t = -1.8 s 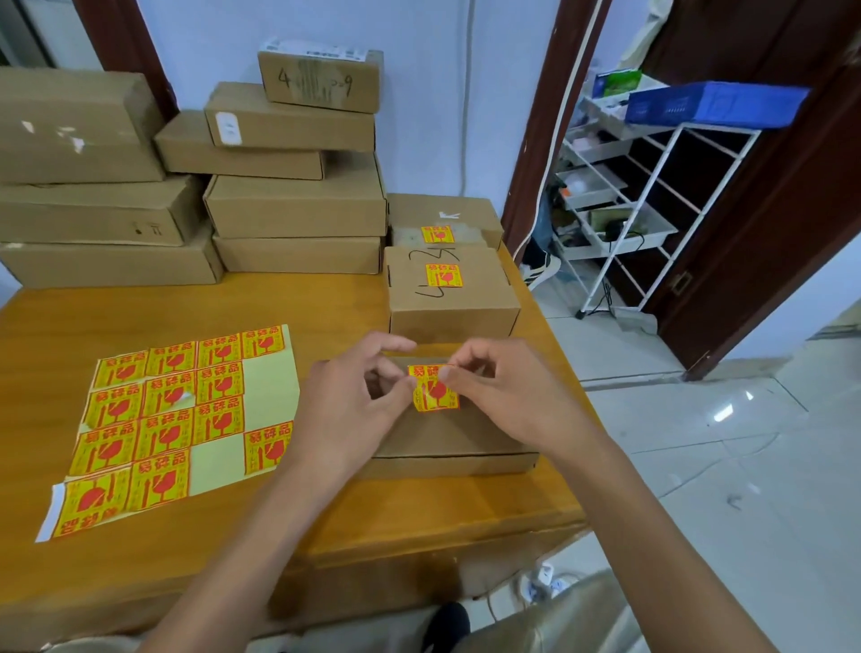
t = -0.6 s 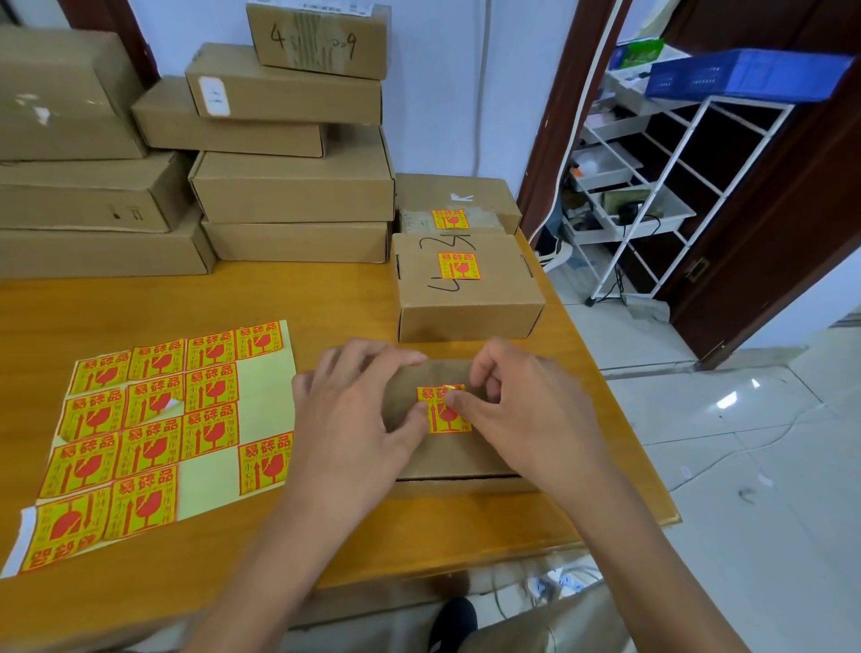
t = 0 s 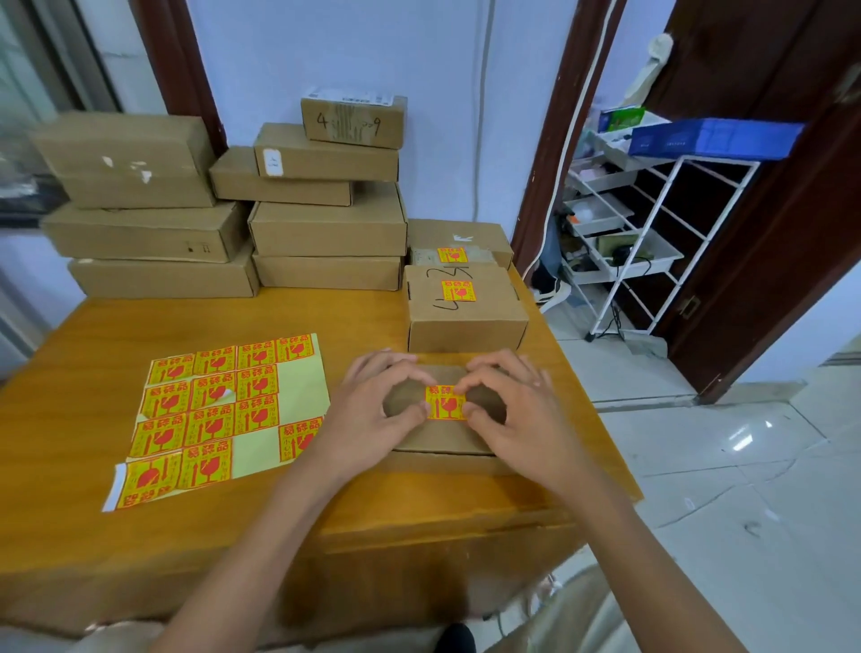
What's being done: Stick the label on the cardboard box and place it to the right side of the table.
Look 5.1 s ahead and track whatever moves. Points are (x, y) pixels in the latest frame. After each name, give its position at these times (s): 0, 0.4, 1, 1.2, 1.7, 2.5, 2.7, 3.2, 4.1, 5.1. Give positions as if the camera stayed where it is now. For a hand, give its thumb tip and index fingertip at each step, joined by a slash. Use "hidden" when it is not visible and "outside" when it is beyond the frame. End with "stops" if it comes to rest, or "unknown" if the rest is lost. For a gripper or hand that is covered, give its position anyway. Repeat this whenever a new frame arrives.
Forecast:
plain flat cardboard box: (444, 424) (444, 424) (444, 424) (444, 424) (444, 424) (444, 424) (444, 424) (444, 424) (454, 411) (482, 272)
yellow and red fragile sticker: (445, 403) (444, 406) (443, 404) (442, 403) (443, 402) (443, 402) (443, 402) (443, 402) (449, 394) (478, 256)
left hand: (430, 402)/(436, 380) (430, 399)/(435, 387) (428, 404)/(427, 393) (427, 402)/(425, 395) (424, 396)/(427, 385) (428, 406)/(427, 380) (430, 407)/(429, 386) (431, 406)/(428, 383) (439, 454)/(386, 350) (446, 293)/(410, 239)
right hand: (465, 405)/(455, 392) (463, 406)/(457, 393) (457, 405)/(456, 394) (454, 405)/(458, 396) (477, 400)/(461, 390) (464, 409)/(462, 390) (462, 410)/(459, 391) (463, 406)/(460, 395) (474, 457)/(503, 373) (539, 230)/(525, 228)

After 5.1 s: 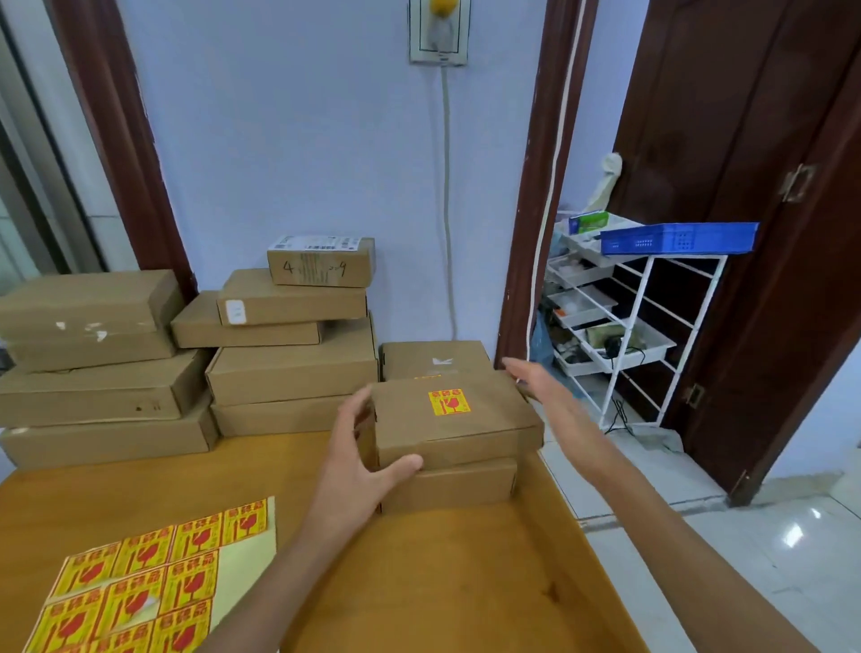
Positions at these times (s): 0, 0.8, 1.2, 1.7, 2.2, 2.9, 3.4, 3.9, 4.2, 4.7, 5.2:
plain flat cardboard box: (455, 420) (442, 416) (441, 416) (436, 428) stops
yellow and red fragile sticker: (449, 401) (432, 400) stops
flat cardboard box with white K mark: (436, 361) (433, 358) (432, 352) (450, 283) (395, 413) (404, 632) outside stops
left hand: (415, 450)/(374, 387) (421, 426)/(436, 373) (421, 428)/(436, 375) (408, 391)/(410, 350) (261, 467)/(242, 427) outside outside outside/(126, 652) outside outside outside
right hand: (514, 366)/(500, 360) (463, 367)/(488, 366) (460, 347)/(480, 348) (485, 255)/(503, 258) (484, 408)/(485, 403) (482, 592)/(504, 530) outside/(193, 633) outside outside (221, 644)/outside outside

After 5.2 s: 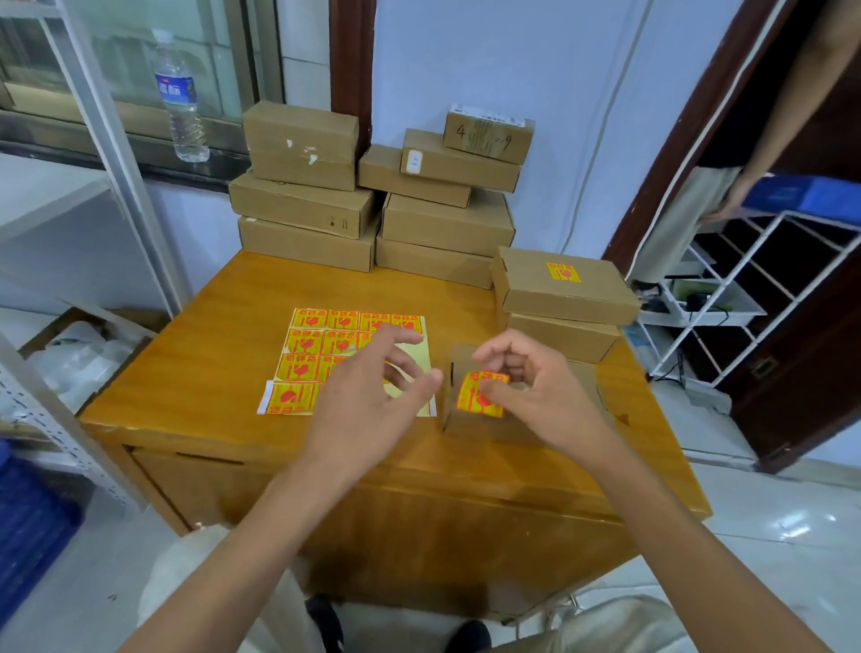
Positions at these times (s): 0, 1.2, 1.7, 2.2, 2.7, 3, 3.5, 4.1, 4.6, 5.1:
yellow and red fragile sticker: (482, 393) (520, 378) stops
left hand: (436, 372)/(424, 343) (521, 357)/(505, 371) (517, 363)/(507, 370) (518, 363)/(503, 372) (515, 367)/(506, 355) (508, 369)/(514, 353) (507, 380)/(511, 357) (510, 386)/(510, 359) (510, 389)/(501, 366) (508, 380)/(507, 356)
right hand: (479, 385)/(476, 365) (535, 366)/(541, 383) (532, 369)/(540, 381) (531, 369)/(540, 378) (535, 368)/(549, 370) (539, 384)/(539, 368) (536, 382)/(532, 369) (535, 389)/(536, 365) (534, 391)/(535, 374) (552, 381)/(540, 364)

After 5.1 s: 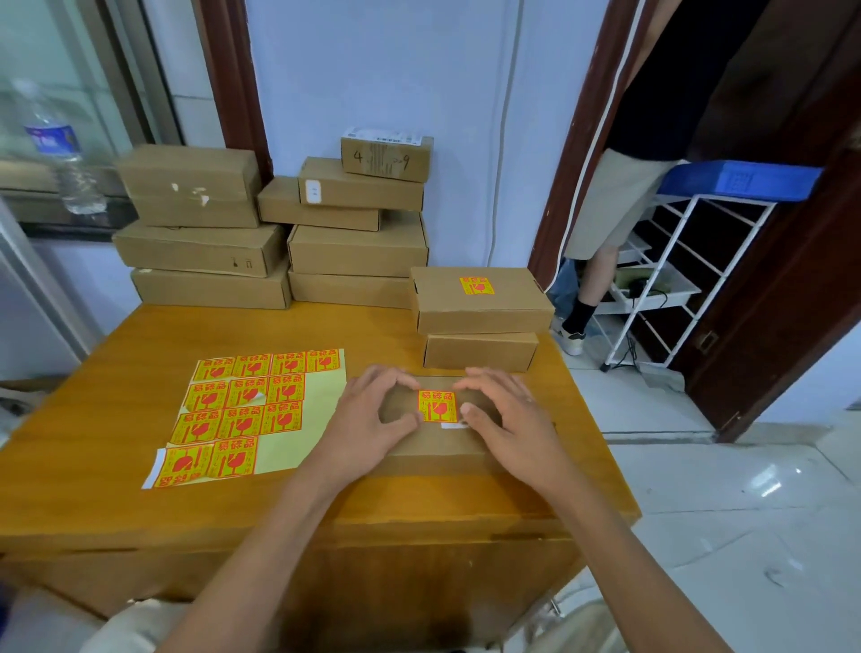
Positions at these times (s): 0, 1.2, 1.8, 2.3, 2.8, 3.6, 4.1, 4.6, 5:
plain flat cardboard box: (480, 299) (480, 299) (480, 299) (480, 299) (480, 299) (484, 293) (516, 202) (489, 231) (485, 226)
yellow and red fragile sticker: (476, 285) (476, 285) (476, 285) (476, 285) (476, 285) (480, 279) (516, 191) (488, 222) (484, 220)
flat cardboard box with white K mark: (437, 434) (469, 439) (519, 197) (503, 186) (489, 216) (496, 206) stops
yellow and red fragile sticker: (437, 407) (458, 417) (503, 185) (490, 185) (481, 224) (475, 234) (475, 234) hidden hidden
left hand: (422, 409)/(419, 383) (444, 470)/(398, 388) (483, 237)/(452, 166) (480, 223)/(470, 189) (482, 199)/(482, 205) (452, 316)/(413, 252) (485, 218)/(477, 166) (476, 247)/(463, 217) (470, 266)/(450, 245)
right hand: (466, 404)/(455, 387) (482, 478)/(533, 389) (526, 234)/(574, 179) (506, 220)/(533, 172) (496, 259)/(510, 228) (525, 302)/(535, 263) (536, 236)/(568, 200) (505, 257)/(532, 232) (528, 257)/(553, 248)

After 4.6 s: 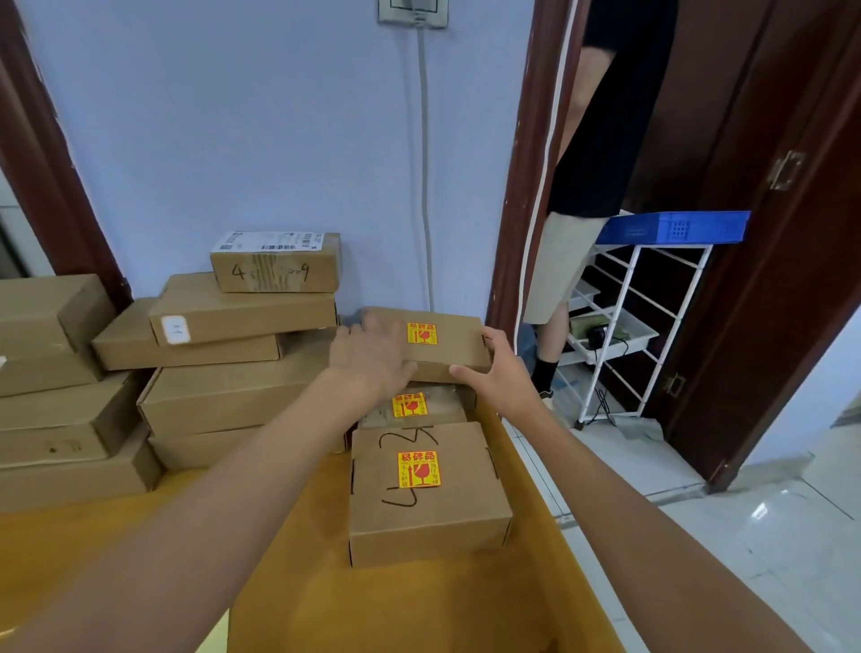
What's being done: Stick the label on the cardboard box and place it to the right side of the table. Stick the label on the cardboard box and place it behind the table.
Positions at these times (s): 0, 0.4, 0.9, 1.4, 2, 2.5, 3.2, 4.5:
plain flat cardboard box: (424, 345) (424, 383) stops
yellow and red fragile sticker: (421, 333) (412, 348) (412, 348) hidden hidden hidden hidden hidden
cardboard box with large handwritten numbers: (426, 490) (426, 490) (447, 444) (422, 334) stops
small taped cardboard box: (412, 407) (412, 407) (412, 407) (412, 407) (412, 407) (404, 460) (410, 290) (410, 291)
left hand: (412, 363)/(390, 325) (399, 417)/(370, 383) (424, 489)/(382, 403) (407, 331)/(387, 301) (410, 383)/(414, 354) (371, 451)/(368, 435) (395, 334)/(394, 287) (233, 265)/(200, 238)
right hand: (450, 368)/(479, 329) (478, 369)/(507, 348) (470, 495)/(513, 391) (429, 350)/(469, 293) (416, 468)/(431, 412) (425, 465)/(445, 440) (425, 300)/(445, 285) (302, 261)/(343, 223)

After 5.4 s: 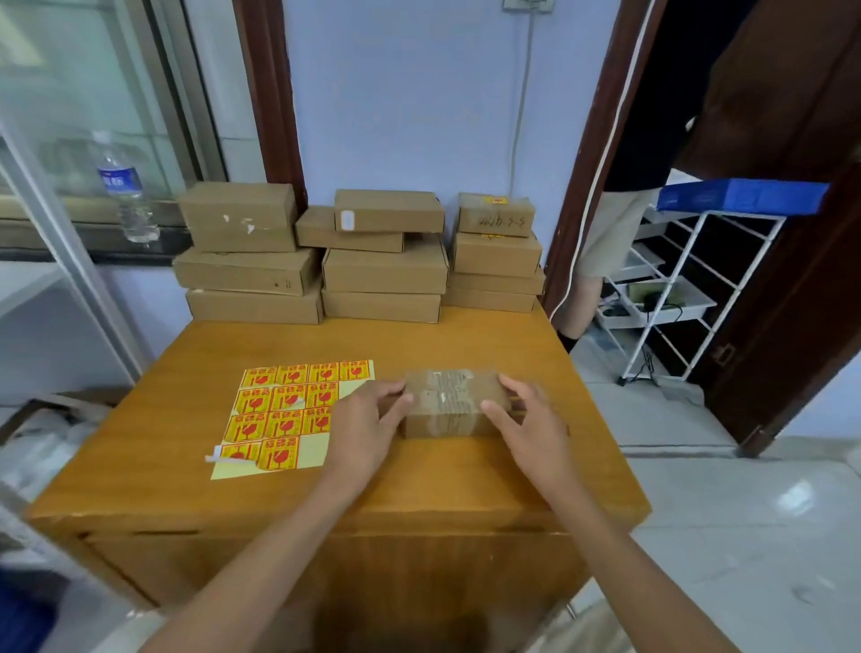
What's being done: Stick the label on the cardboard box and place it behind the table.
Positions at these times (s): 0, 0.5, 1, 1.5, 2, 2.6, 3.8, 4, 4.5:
fragile sticker with white edge: (238, 454) (238, 454) (238, 454) (226, 450) (246, 402) (346, 413) (446, 348) (452, 351) (458, 357)
left hand: (409, 397)/(402, 385) (316, 402)/(330, 382) (218, 464)/(226, 446) (215, 472)/(201, 451) (214, 470)/(232, 454) (334, 411)/(333, 430) (446, 340)/(430, 349) (451, 350)/(432, 344) (451, 348)/(444, 370)
right hand: (484, 400)/(502, 374) (464, 392)/(461, 360) (242, 463)/(255, 450) (224, 453)/(227, 459) (244, 396)/(241, 404) (358, 415)/(362, 408) (455, 356)/(460, 357) (463, 354)/(466, 352) (463, 359)/(463, 335)

